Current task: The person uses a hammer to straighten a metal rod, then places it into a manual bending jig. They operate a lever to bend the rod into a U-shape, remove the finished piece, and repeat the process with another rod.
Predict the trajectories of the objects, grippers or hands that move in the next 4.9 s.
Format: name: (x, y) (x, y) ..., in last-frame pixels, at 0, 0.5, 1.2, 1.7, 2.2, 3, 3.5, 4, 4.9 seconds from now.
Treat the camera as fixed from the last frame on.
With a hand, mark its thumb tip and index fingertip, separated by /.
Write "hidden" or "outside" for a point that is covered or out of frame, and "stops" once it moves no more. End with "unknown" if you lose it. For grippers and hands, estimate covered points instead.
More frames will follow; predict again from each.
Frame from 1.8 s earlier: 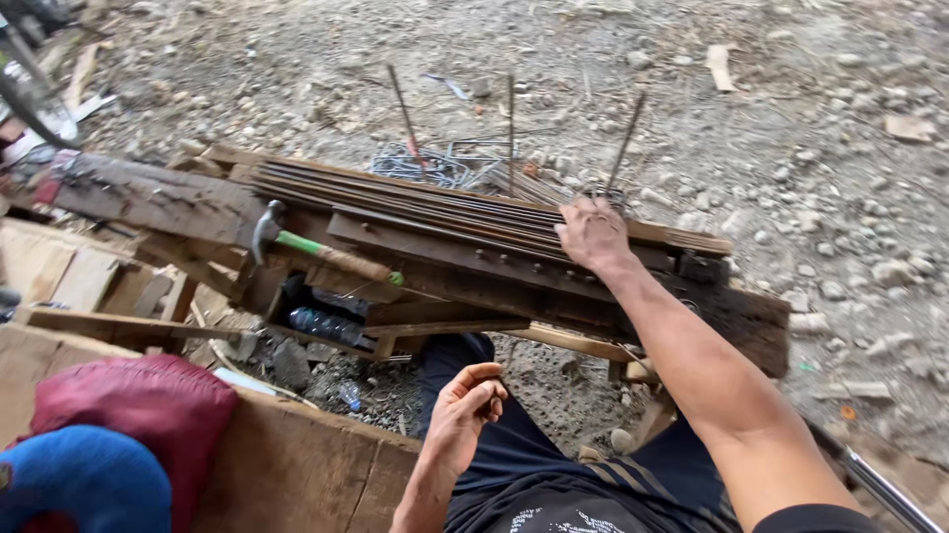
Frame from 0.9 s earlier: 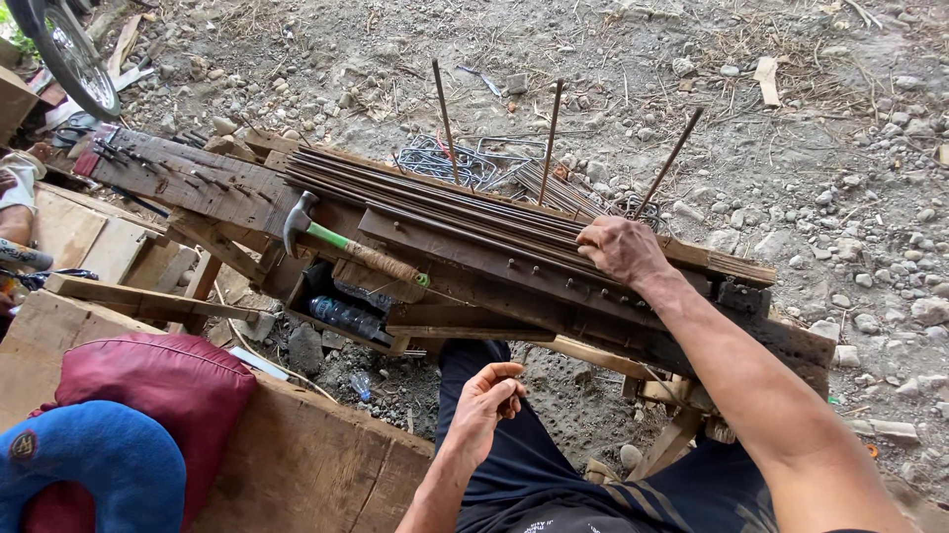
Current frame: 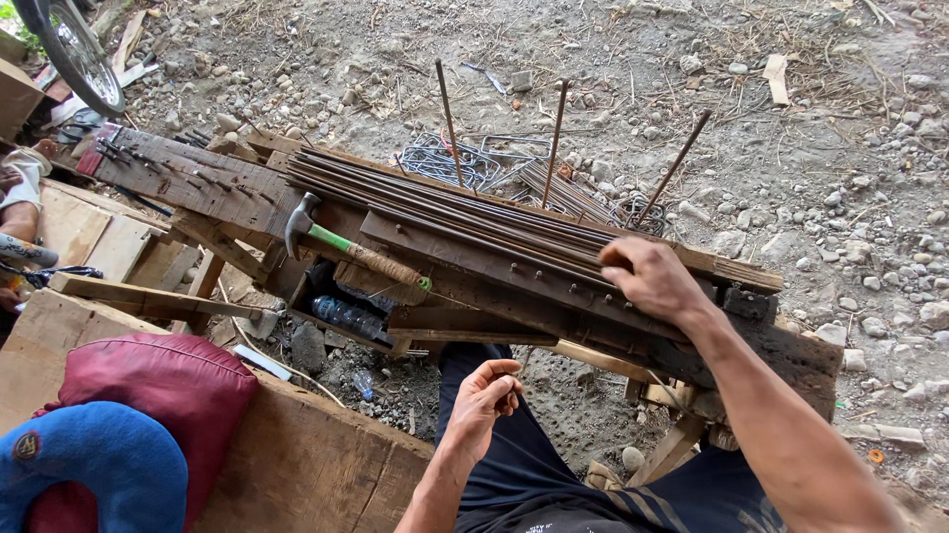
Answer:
thin metal rod: (520, 369) (540, 300) (510, 337) (474, 281) (442, 275) (363, 311) (650, 373) (744, 387) (720, 412)
green-handled claw hammer: (348, 247) (348, 247) (348, 247) (348, 247) (348, 247) (364, 272) (815, 512) (876, 515) (894, 521)
left hand: (513, 380)/(520, 368) (564, 350)/(574, 349) (505, 379)/(522, 375) (446, 434)/(453, 438) (413, 465)/(423, 465) (372, 482)/(388, 480) (557, 448)/(571, 461) (642, 425)/(650, 439) (605, 454)/(619, 467)
right hand: (611, 273)/(604, 269) (575, 412)/(584, 410) (505, 379)/(508, 377) (749, 361)/(749, 368) (835, 272)/(831, 298) (430, 292)/(436, 286) outside (843, 528)/outside (859, 525)/outside

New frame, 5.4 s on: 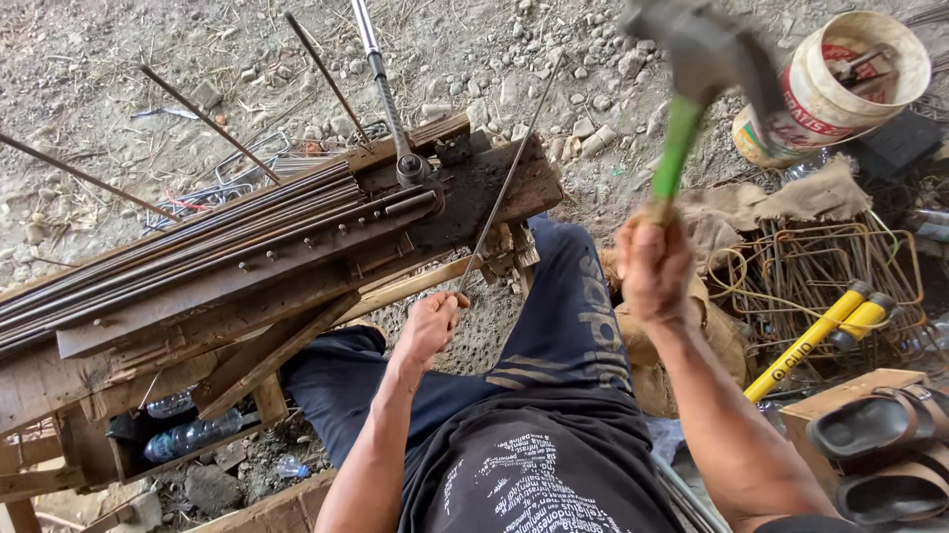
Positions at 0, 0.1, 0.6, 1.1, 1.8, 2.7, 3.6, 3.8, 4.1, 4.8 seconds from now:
thin metal rod: (494, 210) (490, 221) (476, 253) (472, 266) (473, 271) (484, 248) (514, 230) (507, 238) (507, 201) (508, 218)
green-handled claw hammer: (663, 192) (595, 214) (566, 225) (582, 212) (573, 217) (596, 213) (632, 245) (616, 240) (618, 205) (578, 215)
left hand: (453, 300)/(468, 303) (455, 298)/(470, 302) (442, 329)/(455, 335) (433, 356)/(444, 364) (427, 374)/(433, 385) (448, 322)/(458, 329) (514, 247)/(520, 256) (508, 264)/(511, 271) (483, 297)/(482, 300) (467, 313)/(473, 310)
right hand: (643, 224)/(621, 234) (599, 240)/(595, 255) (573, 253)/(584, 274) (587, 246)/(585, 264) (583, 239)/(582, 258) (589, 236)/(589, 254) (630, 254)/(616, 279) (620, 250)/(608, 276) (614, 226)/(600, 249) (576, 241)/(581, 257)

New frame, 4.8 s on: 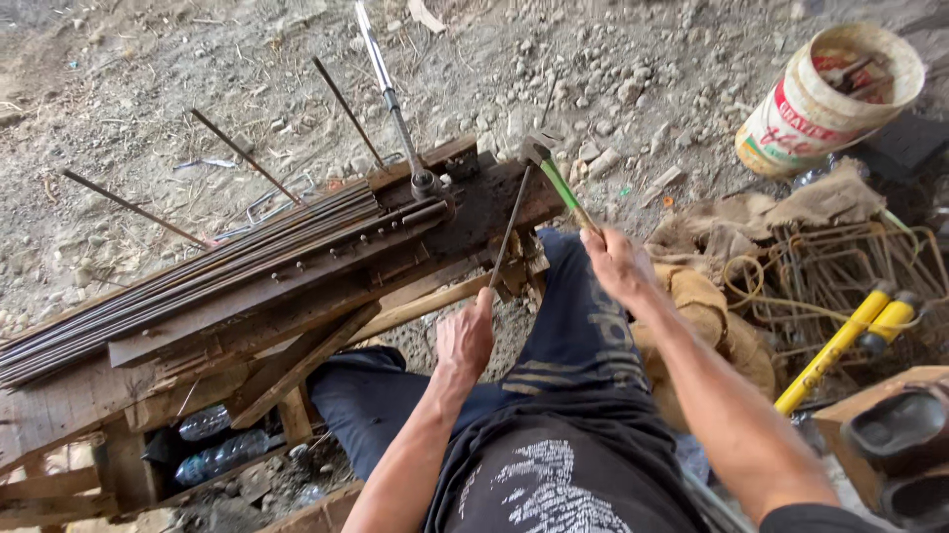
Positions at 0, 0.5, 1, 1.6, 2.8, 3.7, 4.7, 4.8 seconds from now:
thin metal rod: (513, 219) (513, 233) (515, 235) (501, 272) (494, 270) (496, 284) (463, 330) (433, 342)
green-handled claw hammer: (575, 207) (606, 217) (605, 226) (571, 215) (568, 204) (229, 333) (133, 389) (133, 389)
left hand: (480, 310)/(486, 307) (503, 313)/(502, 309) (517, 264)/(516, 265) (490, 333)/(498, 337) (487, 335)/(482, 338) (473, 383)/(474, 380) (411, 414)/(416, 405) (385, 408)/(379, 415)
right hand: (578, 235)/(586, 251) (613, 244)/(604, 270) (614, 247)/(608, 275) (576, 232)/(582, 254) (575, 218)/(583, 238) (277, 338)/(269, 321) (338, 296)/(332, 288) (455, 234)/(454, 231)

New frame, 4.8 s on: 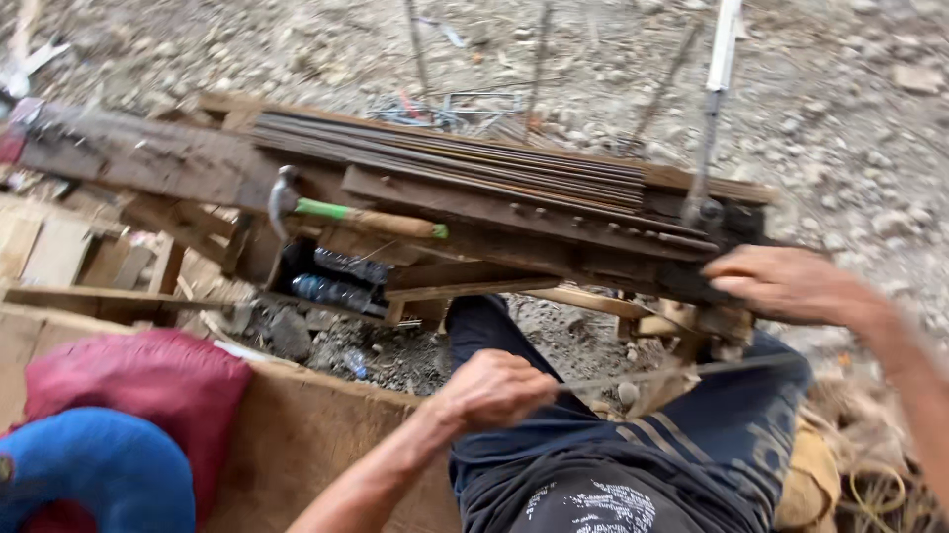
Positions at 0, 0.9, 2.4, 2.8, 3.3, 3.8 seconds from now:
thin metal rod: (638, 378) (534, 198) (530, 201) stops
left hand: (550, 397)/(538, 397) (419, 185)/(418, 162) (554, 214)/(541, 199) stops
right hand: (717, 290)/(704, 280) (730, 245)/(732, 237) (738, 240)/(732, 243) (727, 241)/(724, 246) (737, 239)/(732, 243) (741, 158)/(703, 131)

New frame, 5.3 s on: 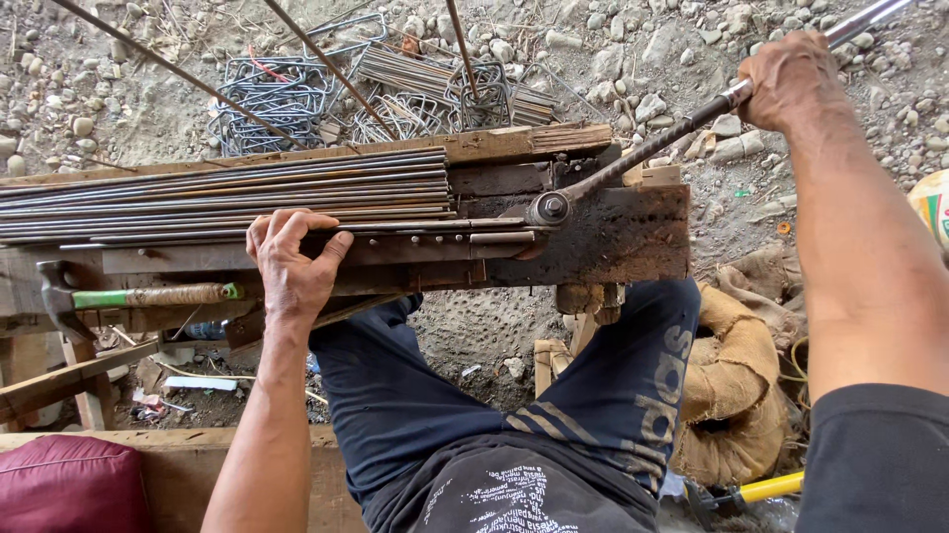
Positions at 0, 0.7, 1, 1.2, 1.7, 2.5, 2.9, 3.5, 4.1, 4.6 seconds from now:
thin metal rod: (311, 237) (310, 238) (301, 237) (300, 237) (299, 236) (304, 240) (303, 244) (332, 234) (620, 148) (613, 147)
long metal bending lever: (737, 95) (775, 191) (775, 258) (770, 289) (756, 332) (777, 249) (537, 19) stops
left hand: (348, 237)/(335, 228) (353, 231)/(335, 223) (356, 227)/(337, 221) (355, 227)/(337, 221) (358, 225)/(339, 218) (357, 234)/(336, 225) (356, 237)/(333, 226) (355, 233)/(359, 219) (610, 276)/(615, 214) (414, 322)/(421, 310)
right hand: (750, 88)/(762, 102) (786, 204)/(815, 221) (847, 281)/(860, 297) (755, 313)/(803, 341) (743, 362)/(776, 372) (806, 312)/(830, 254) (592, 268)/(596, 261) (580, 205)/(590, 221) (642, 319)/(628, 288) (697, 257)/(693, 244)

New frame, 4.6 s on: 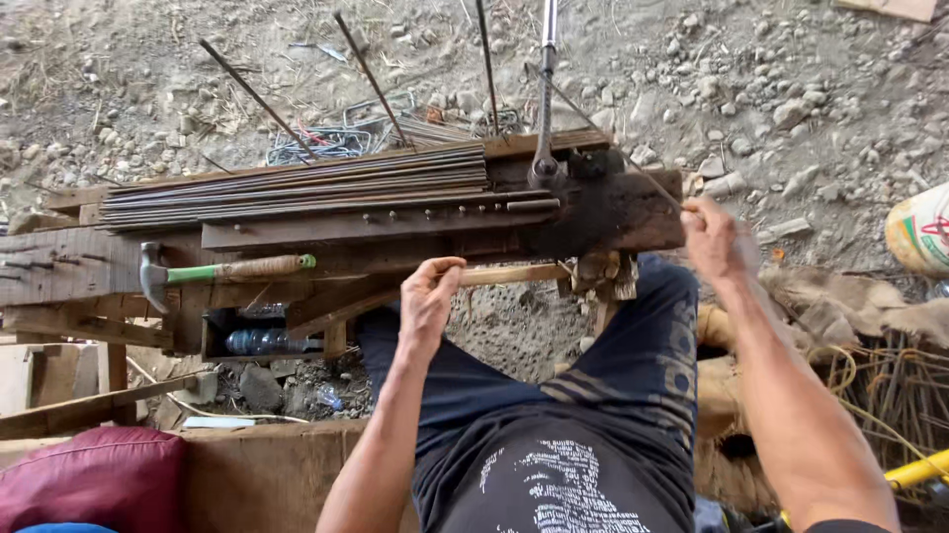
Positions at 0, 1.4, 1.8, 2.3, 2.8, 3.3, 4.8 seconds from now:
thin metal rod: (608, 141) (637, 193) (631, 191) (614, 192) (610, 182) (591, 190) (580, 288)
long metal bending lever: (547, 59) (547, 59) (547, 59) (547, 59) (659, 98) (695, 123) (738, 228)
left hand: (456, 273)/(462, 264) (425, 234)/(423, 213) (428, 233)/(422, 213) (424, 235)/(420, 218) (425, 229)/(421, 217) (422, 234)/(418, 218) (619, 453)/(625, 416)
right hand: (684, 219)/(680, 213) (640, 201)/(635, 195) (628, 193)/(627, 195) (567, 130)/(523, 108) (660, 100)/(649, 92) (692, 132)/(710, 129) (736, 226)/(767, 250)

